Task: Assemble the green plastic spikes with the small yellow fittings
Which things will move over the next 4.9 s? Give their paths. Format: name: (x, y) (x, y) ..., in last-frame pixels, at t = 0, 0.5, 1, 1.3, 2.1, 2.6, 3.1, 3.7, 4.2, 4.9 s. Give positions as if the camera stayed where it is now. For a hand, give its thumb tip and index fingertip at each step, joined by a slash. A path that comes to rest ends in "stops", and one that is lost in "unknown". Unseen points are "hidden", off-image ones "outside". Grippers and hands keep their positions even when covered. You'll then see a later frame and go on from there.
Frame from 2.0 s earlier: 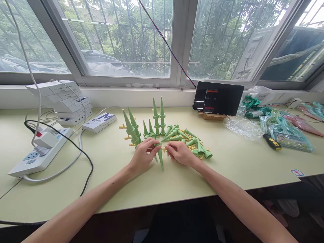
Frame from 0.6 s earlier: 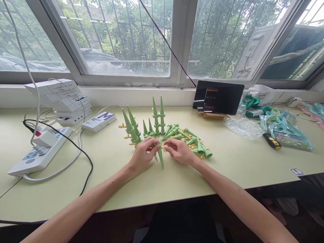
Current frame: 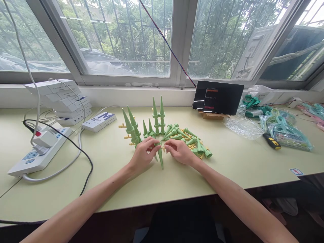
left hand: (160, 146)/(161, 146) (160, 146)/(161, 146) (160, 146)/(160, 146) (160, 146)/(160, 146) (164, 153)/(163, 144) stops

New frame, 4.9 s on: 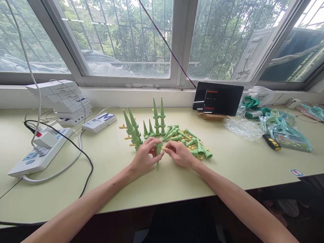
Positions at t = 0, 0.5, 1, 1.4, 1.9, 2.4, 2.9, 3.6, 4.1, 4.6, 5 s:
green plastic spike: (158, 153) (159, 153) (159, 154) (158, 154) (163, 152) (164, 150) (163, 145) (166, 148) (163, 142) (158, 138) (158, 140)
left hand: (163, 152)/(164, 145) (163, 153)/(164, 145) (163, 153)/(164, 145) (163, 153)/(163, 144) (157, 149)/(164, 143) (162, 152)/(165, 145) (163, 152)/(160, 147) (165, 156)/(162, 150) (164, 156)/(158, 162) stops
right hand: (165, 149)/(168, 153) (166, 149)/(169, 155) (165, 148)/(170, 155) (164, 147)/(169, 155) (166, 142)/(171, 152) (168, 140)/(171, 151) (163, 149)/(164, 144) (167, 141)/(169, 144) (164, 138)/(166, 142) (158, 133)/(160, 137) (157, 137)/(160, 141)

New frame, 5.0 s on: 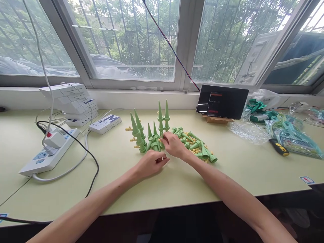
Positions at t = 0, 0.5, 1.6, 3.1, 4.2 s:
green plastic spike: (163, 142) (163, 143) (164, 142) (168, 139) (168, 139)
right hand: (162, 139)/(165, 143) (162, 140)/(164, 145) (162, 143)/(163, 143) (187, 135)/(185, 134) (188, 136)/(186, 134)

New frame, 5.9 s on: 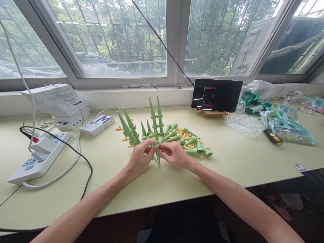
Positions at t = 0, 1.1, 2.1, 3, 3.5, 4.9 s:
left hand: (158, 147)/(157, 145) (160, 149)/(158, 149) (160, 150)/(158, 149) (160, 148)/(159, 147) (158, 146)/(158, 148) (157, 146)/(154, 160)
right hand: (157, 154)/(160, 156) (188, 132)/(186, 134) (187, 133)/(185, 137) (164, 142)/(166, 144) stops

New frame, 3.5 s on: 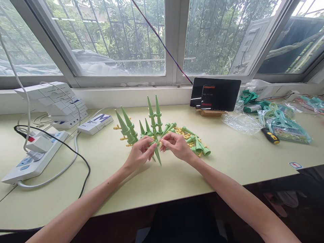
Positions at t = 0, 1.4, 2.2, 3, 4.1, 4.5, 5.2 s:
left hand: (156, 145)/(156, 147) (155, 145)/(152, 159) (156, 144)/(157, 154) (155, 145)/(156, 151) (157, 146)/(157, 147) (158, 147)/(158, 147) (158, 148)/(157, 149)
right hand: (161, 141)/(163, 142) (161, 140)/(165, 143) (161, 140)/(165, 143) (160, 142)/(164, 145) (158, 146)/(161, 148) (159, 145)/(164, 150) (160, 146)/(165, 152)

